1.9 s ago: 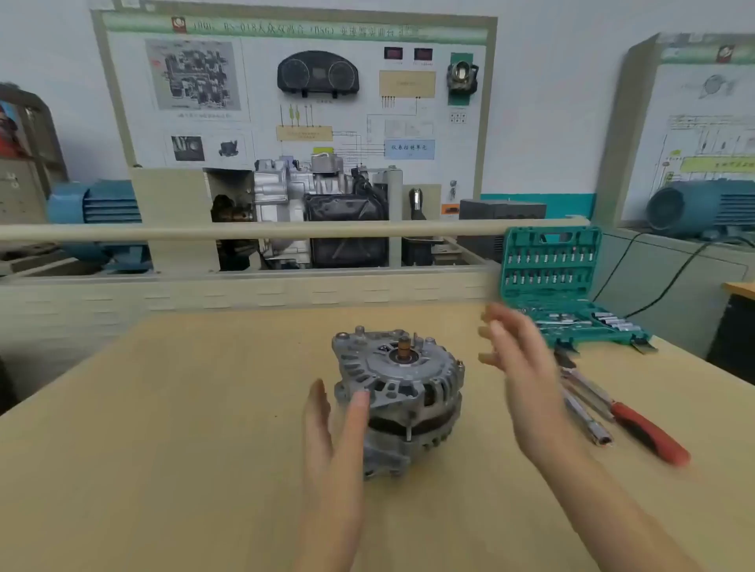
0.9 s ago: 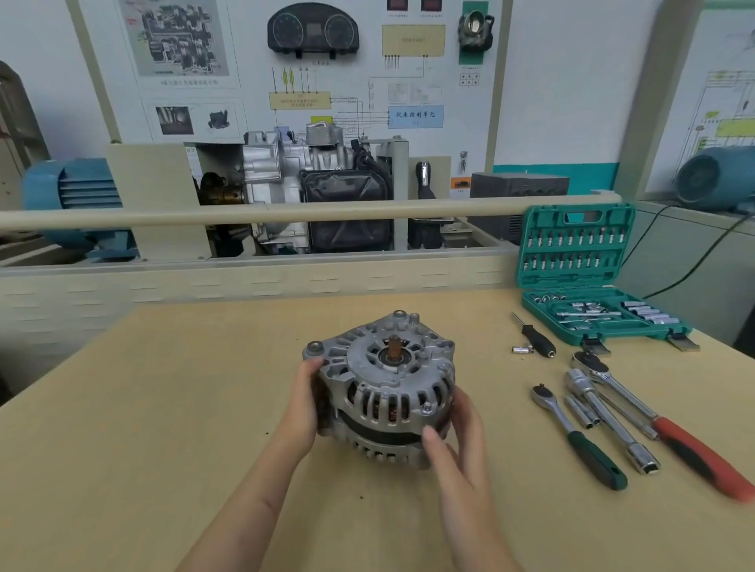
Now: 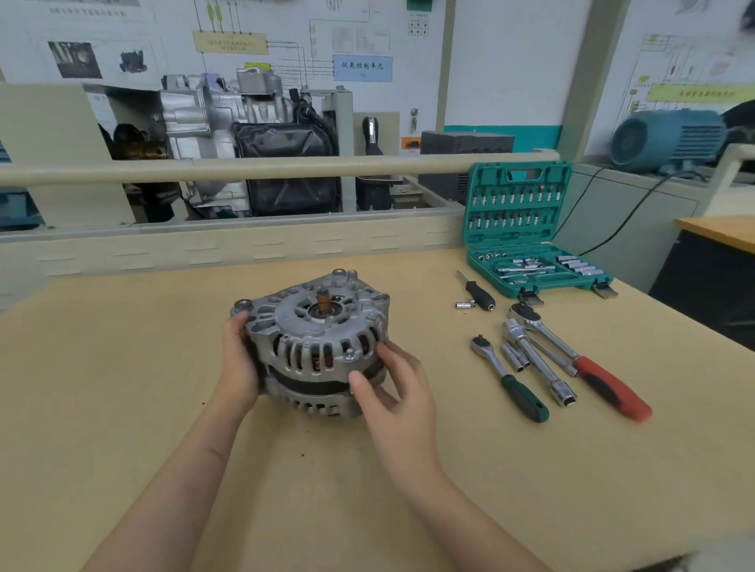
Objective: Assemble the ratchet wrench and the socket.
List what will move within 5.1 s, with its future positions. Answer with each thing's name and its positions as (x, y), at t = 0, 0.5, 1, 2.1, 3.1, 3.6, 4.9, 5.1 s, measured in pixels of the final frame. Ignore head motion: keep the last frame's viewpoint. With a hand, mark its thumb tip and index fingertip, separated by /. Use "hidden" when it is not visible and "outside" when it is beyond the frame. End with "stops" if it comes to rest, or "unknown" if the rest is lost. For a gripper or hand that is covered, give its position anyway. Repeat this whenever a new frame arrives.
green-handled ratchet wrench: (508, 380) (502, 370) (558, 386) (592, 421) (541, 424) (542, 432) (546, 431) (551, 428)
short chrome extension bar: (519, 354) (519, 354) (519, 354) hidden (494, 363) (487, 370) (501, 364) (516, 362)
left hand: (250, 306)/(292, 307) (242, 304)/(206, 283) (496, 367)/(496, 366) (531, 352)/(526, 345) (489, 344)/(479, 363) (485, 346)/(484, 367) (466, 328)/(467, 332) (505, 353)/(492, 355)
right hand: (349, 375)/(369, 340) (481, 365)/(486, 343) (538, 327)/(524, 346) (590, 347)/(577, 378) (508, 351)/(507, 389) (501, 356)/(492, 393) (527, 356)/(504, 373) (542, 357)/(518, 370)

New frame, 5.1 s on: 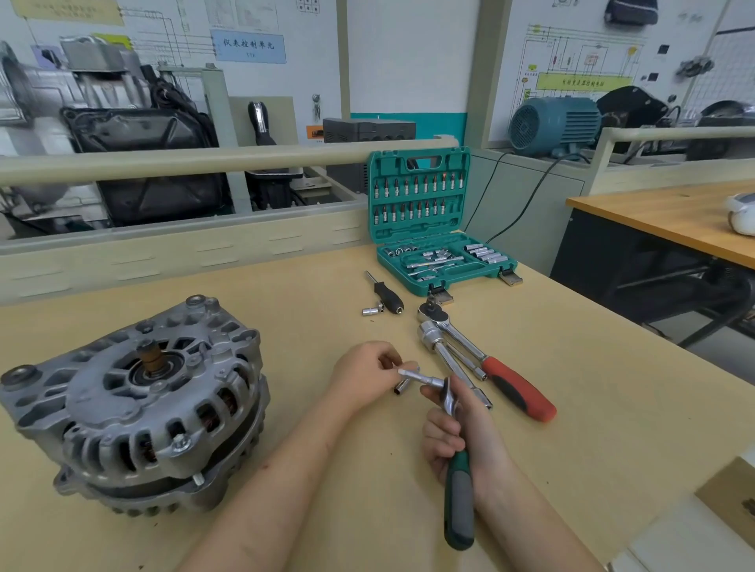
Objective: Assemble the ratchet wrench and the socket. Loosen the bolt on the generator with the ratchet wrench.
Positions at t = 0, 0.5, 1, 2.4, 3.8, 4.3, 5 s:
silver generator (alternator): (146, 407) (146, 407) (146, 407) (146, 407) (146, 407) (146, 407) (161, 399)
green-handled ratchet wrench: (457, 458) (455, 457) (451, 456) (451, 456) (469, 433) (461, 449) (314, 334)
short chrome extension bar: (420, 379) (419, 377) (416, 375) (399, 366) (393, 357) (379, 358) (236, 386)
long chrome deep socket: (402, 384) (407, 366) (421, 367) stops
small chrome socket: (369, 311) (369, 311) (374, 309) (372, 366) (366, 361) (343, 363) (194, 424)
left hand: (413, 363)/(400, 368) (418, 364)/(408, 353) (363, 319)/(366, 289) (372, 342)/(372, 367) (363, 334)/(366, 359) (352, 339)/(361, 362) (154, 467)/(129, 423)
right hand: (446, 370)/(421, 389) (449, 370)/(424, 388) (443, 367)/(420, 390) (416, 360)/(404, 380) (403, 341)/(436, 368) (387, 338)/(406, 362) (228, 342)/(269, 361)

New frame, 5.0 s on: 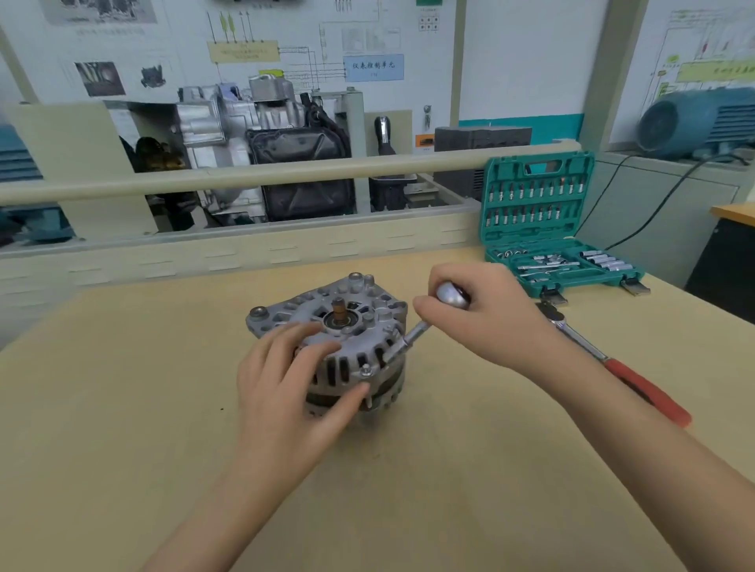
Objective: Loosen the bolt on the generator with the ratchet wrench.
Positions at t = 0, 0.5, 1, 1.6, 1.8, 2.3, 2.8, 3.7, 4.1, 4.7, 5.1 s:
silver generator (alternator): (337, 344) (343, 345) (342, 350) (343, 350) (343, 354) (348, 356) (344, 356) (347, 354) (349, 354) (344, 351) (337, 356)
green-handled ratchet wrench: (478, 300) (425, 280) (403, 270) (433, 289) (401, 277) (361, 268) (342, 271) (327, 295) (321, 261) (357, 288) (328, 263)
short chrome extension bar: (416, 331) (370, 337) (355, 338) (350, 345) (335, 344) (325, 346) (314, 344) (295, 342) (283, 333) (301, 328) (276, 340)
small chrome socket: (394, 350) (366, 361) (355, 363) (352, 367) (336, 368) (326, 367) (315, 366) (295, 366) (281, 359) (289, 356) (278, 360)
left hand: (361, 378)/(337, 350) (383, 391)/(330, 336) (373, 387)/(330, 330) (391, 373)/(331, 323) (375, 376)/(332, 318) (361, 381)/(331, 319) (322, 350)/(329, 333) (366, 385)/(298, 302) (338, 383)/(297, 308) (329, 381)/(293, 306) (314, 361)/(299, 308)
right hand: (413, 299)/(441, 316) (356, 311)/(381, 306) (334, 316)/(362, 309) (315, 301)/(350, 309) (294, 304)/(339, 308) (293, 316)/(322, 318) (240, 325)/(286, 307) (264, 317)/(294, 308) (232, 301)/(278, 296) (275, 303)/(294, 312) (218, 320)/(264, 317)

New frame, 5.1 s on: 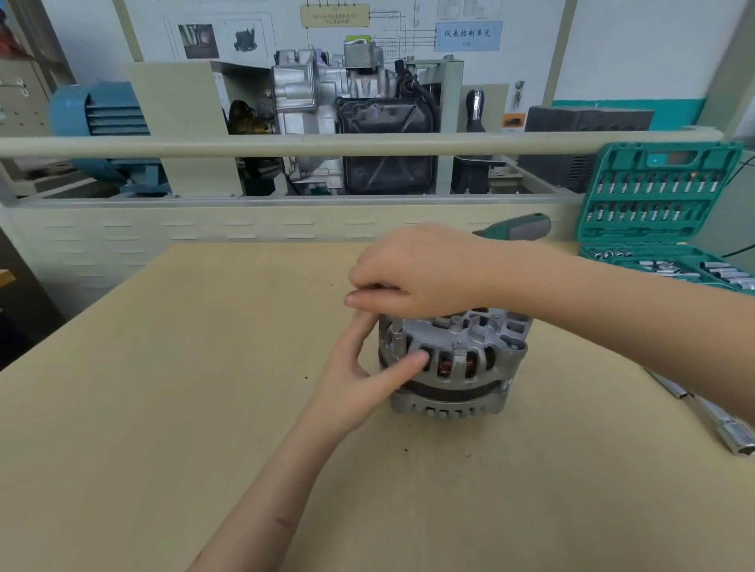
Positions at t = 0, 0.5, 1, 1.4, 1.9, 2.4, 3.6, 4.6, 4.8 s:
green-handled ratchet wrench: (466, 245) (447, 260) (462, 265) (458, 269) (442, 239) (436, 255) (431, 247) (437, 254) (505, 301)
short chrome extension bar: (398, 323) (407, 307) (404, 311) (408, 313) (398, 310) (397, 305) (394, 300) (391, 304) (394, 309)
small chrome socket: (399, 344) (404, 336) (402, 338) (400, 339) (398, 340) hidden (393, 327) stops
left hand: (429, 350)/(413, 290) (416, 322)/(416, 320) (422, 329)/(428, 335) (424, 331)/(419, 343) (451, 361)/(413, 283) (411, 321)/(409, 313) (404, 325)/(405, 326) (412, 326)/(407, 330) (419, 328)/(396, 336)
right hand: (339, 293)/(390, 296) (392, 296)/(386, 282) (380, 304)/(393, 288) (384, 291)/(413, 285) (361, 266)/(394, 273) (366, 277)/(366, 267) (392, 279)/(376, 269) (386, 290)/(382, 272) (369, 289)/(425, 268)

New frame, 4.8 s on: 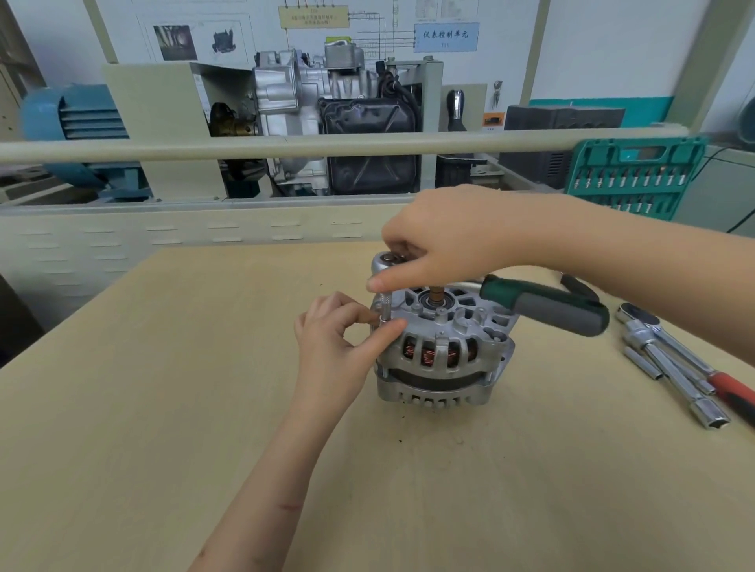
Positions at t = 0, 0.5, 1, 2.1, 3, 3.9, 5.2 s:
green-handled ratchet wrench: (490, 290) (488, 279) (483, 273) (463, 250) (484, 270) (485, 280) (424, 247)
left hand: (409, 320)/(387, 329) (401, 316)/(385, 328) (404, 316)/(386, 328) (406, 317)/(398, 316) (402, 317)/(393, 326) (406, 320)/(396, 326) (398, 317)/(392, 322)
right hand: (361, 283)/(413, 262) (358, 277)/(399, 258) (357, 279)/(402, 263) (373, 279)/(392, 263) (359, 279)/(403, 257) (359, 276)/(407, 261) (374, 275)/(371, 253)

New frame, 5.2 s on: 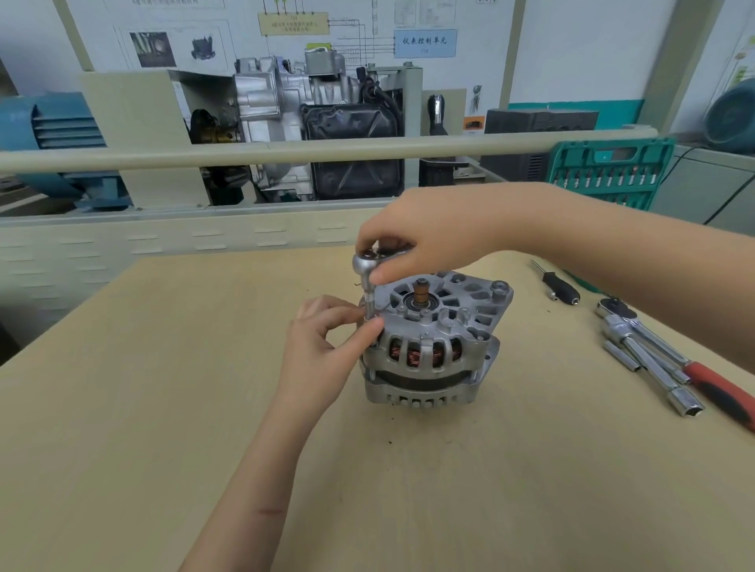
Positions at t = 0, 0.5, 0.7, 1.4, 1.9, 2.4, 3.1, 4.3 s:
green-handled ratchet wrench: (407, 250) (407, 252) (464, 272) (408, 251) (462, 268) (407, 239) (417, 234) (408, 235)
right hand: (359, 279)/(356, 258) (353, 278)/(354, 262) (343, 284)/(385, 257) (349, 277)/(359, 262) (336, 278)/(380, 261) (362, 271)/(340, 250) (350, 277)/(334, 253) (381, 238)/(367, 233)

